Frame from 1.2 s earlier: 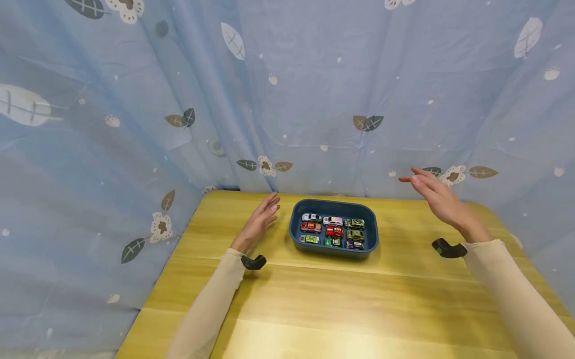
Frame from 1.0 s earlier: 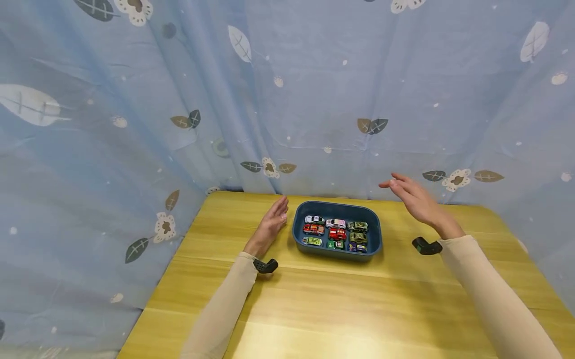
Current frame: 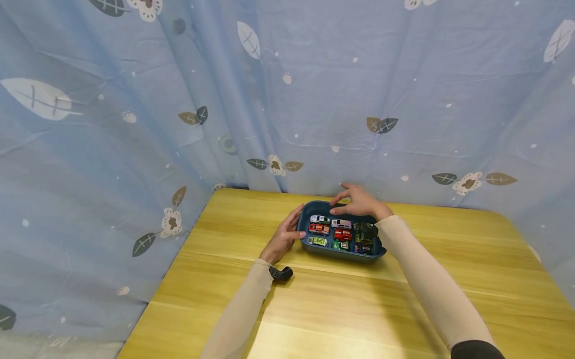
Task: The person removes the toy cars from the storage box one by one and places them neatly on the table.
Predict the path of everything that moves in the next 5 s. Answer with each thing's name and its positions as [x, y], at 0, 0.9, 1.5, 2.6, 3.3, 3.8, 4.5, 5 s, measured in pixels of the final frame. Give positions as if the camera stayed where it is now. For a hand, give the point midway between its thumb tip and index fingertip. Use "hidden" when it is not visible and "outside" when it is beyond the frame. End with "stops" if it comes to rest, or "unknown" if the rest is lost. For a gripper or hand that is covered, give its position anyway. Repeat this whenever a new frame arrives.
white and black toy police car: [320, 219] [320, 219] [317, 219] [326, 197] [379, 197] [407, 209] [414, 223] [412, 229]
right hand: [329, 210] [320, 220] [320, 221] [331, 202] [381, 198] [410, 211] [418, 225] [417, 229]

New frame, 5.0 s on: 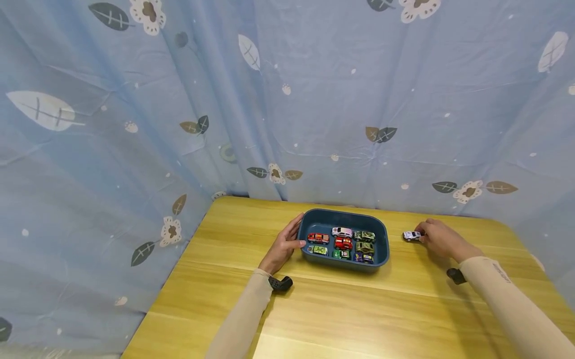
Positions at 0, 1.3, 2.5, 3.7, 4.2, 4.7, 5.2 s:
red-orange toy race car: [318, 237] [318, 237] [318, 237] [318, 237] [315, 237] [315, 234] [330, 216]
right hand: [417, 236] [417, 243] [346, 222] [320, 237] [319, 240] [319, 235] [334, 216]

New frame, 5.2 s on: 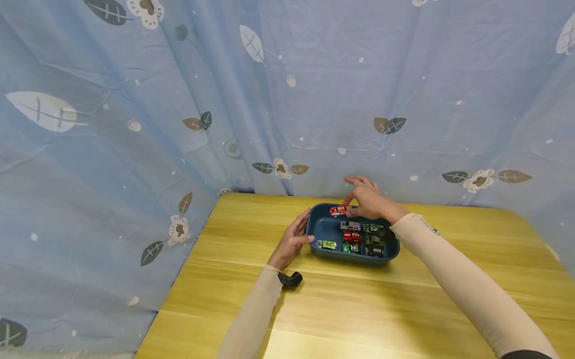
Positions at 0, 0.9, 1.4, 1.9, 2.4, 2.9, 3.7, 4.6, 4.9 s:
red-orange toy race car: [339, 210] [405, 208] [438, 229] [437, 240] [435, 244] stops
right hand: [343, 211] [409, 211] [442, 231] [441, 242] [438, 245] [436, 248] [435, 244] [386, 211] [357, 219]

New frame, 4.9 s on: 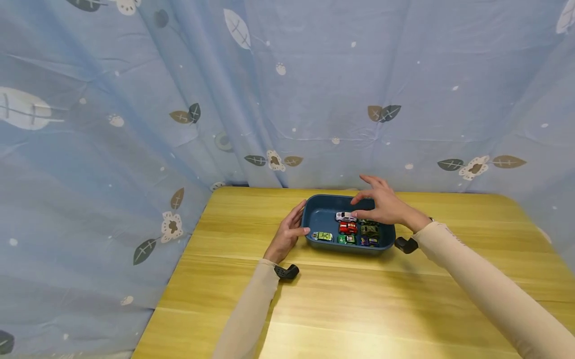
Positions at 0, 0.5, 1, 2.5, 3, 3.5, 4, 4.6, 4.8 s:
lime green and silver toy car: [323, 236] [323, 236] [323, 236] [330, 223] [373, 209] [431, 227] [438, 245] [435, 252] [435, 252]
right hand: [352, 211] [329, 230] [325, 239] [332, 226] [374, 211] [433, 230] [442, 248] [440, 253] [439, 254]

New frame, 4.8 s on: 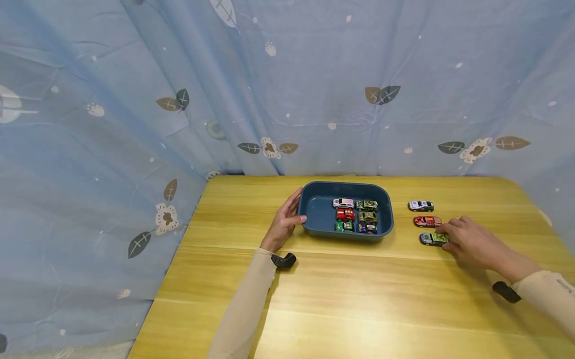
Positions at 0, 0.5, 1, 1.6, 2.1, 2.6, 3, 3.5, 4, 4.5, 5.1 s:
right hand: [438, 241] [437, 241] [435, 240] [412, 196] [359, 194] [353, 199] [348, 200] [345, 202] [344, 205] [342, 205] [342, 199]

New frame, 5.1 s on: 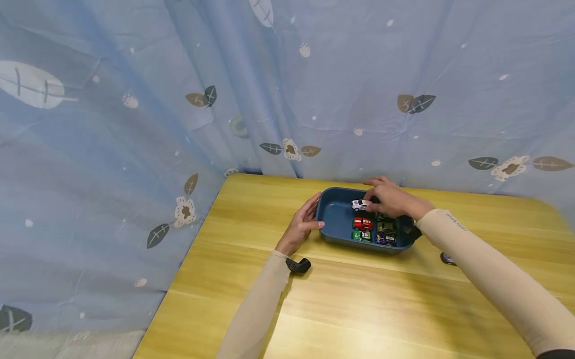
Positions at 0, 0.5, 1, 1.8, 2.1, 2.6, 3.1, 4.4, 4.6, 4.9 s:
pale pink and white toy car: [362, 204] [397, 193] [455, 197] [496, 225] [498, 233] [491, 228] [489, 227] [498, 229] stops
right hand: [363, 207] [398, 196] [457, 199] [503, 226] [504, 232] [497, 228] [495, 227] [469, 177] [433, 185] [384, 205]

